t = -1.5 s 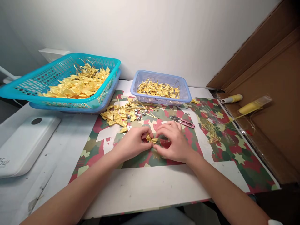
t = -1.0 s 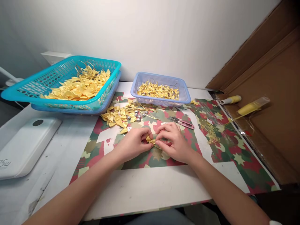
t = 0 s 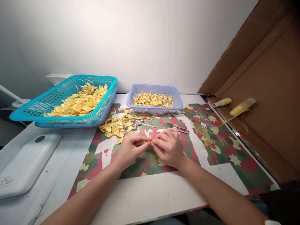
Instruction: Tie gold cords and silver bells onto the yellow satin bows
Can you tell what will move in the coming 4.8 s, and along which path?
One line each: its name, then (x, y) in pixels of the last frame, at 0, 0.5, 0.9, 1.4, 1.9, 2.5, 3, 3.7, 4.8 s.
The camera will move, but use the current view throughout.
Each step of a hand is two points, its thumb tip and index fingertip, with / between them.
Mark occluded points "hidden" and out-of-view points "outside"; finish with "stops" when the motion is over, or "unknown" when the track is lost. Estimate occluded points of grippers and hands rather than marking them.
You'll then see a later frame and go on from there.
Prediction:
left hand: (150, 142)/(152, 142) (152, 143)/(149, 147) (152, 144)/(148, 149) stops

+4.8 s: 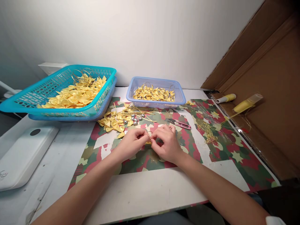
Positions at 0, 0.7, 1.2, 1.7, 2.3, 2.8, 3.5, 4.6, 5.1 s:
yellow satin bow with gold cord and bell: (148, 142) (149, 142) (149, 141) (149, 139) (153, 138) stops
left hand: (149, 136)/(147, 144) (150, 136)/(146, 144) (150, 134)/(146, 142) (152, 132)/(146, 141) (151, 132)/(153, 135) (153, 136)/(154, 135) (151, 134)/(151, 139) (151, 136)/(150, 142) (151, 139)/(154, 136)
right hand: (153, 139)/(153, 143) (152, 137)/(153, 142) (152, 135)/(153, 139) (153, 135)/(153, 137) (156, 133)/(155, 135) (156, 132)/(155, 135) (157, 131)/(156, 135) stops

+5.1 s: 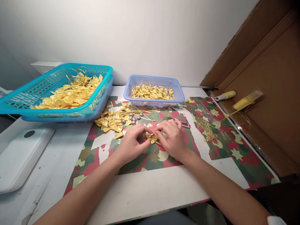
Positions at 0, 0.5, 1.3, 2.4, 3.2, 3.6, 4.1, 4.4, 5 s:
left hand: (150, 138)/(152, 136) (151, 138)/(152, 140) (150, 138)/(149, 142) (153, 138)/(154, 137) (154, 141)/(152, 145) (154, 138)/(152, 145) (153, 138)/(150, 142) (151, 137)/(146, 137) (153, 137)/(153, 139)
right hand: (157, 130)/(156, 134) (158, 129)/(158, 134) (159, 129)/(156, 125) (156, 138)/(154, 140) (155, 137)/(156, 141) (156, 136)/(155, 140) stops

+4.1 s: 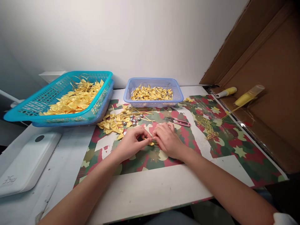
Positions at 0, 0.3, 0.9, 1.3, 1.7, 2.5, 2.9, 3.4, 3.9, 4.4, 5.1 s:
left hand: (153, 138)/(150, 142) (151, 137)/(146, 137) (153, 137)/(154, 139) (152, 137)/(153, 140) (152, 135)/(151, 141) (153, 139)/(154, 141) (152, 137)/(152, 142) (152, 136)/(152, 142) (152, 137)/(150, 144) (153, 137)/(151, 144) (152, 136)/(152, 142)

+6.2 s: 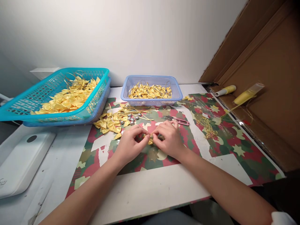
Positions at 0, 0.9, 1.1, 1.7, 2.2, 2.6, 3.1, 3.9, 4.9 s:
left hand: (149, 135)/(149, 139) (148, 136)/(150, 135) (148, 136)/(147, 139) (148, 136)/(146, 141) (146, 138)/(146, 140) (148, 138)/(149, 138) (146, 140)/(147, 141) (147, 141)/(149, 138) (148, 143)/(149, 137)

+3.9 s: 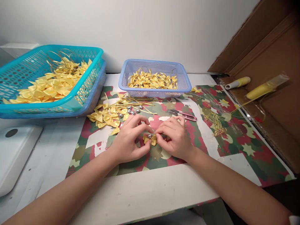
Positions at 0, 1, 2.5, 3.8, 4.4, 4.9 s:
right hand: (158, 132)/(158, 137) (158, 132)/(157, 137) (159, 131)/(159, 137) (161, 130)/(161, 136) (166, 126)/(164, 131) (166, 124)/(165, 130)

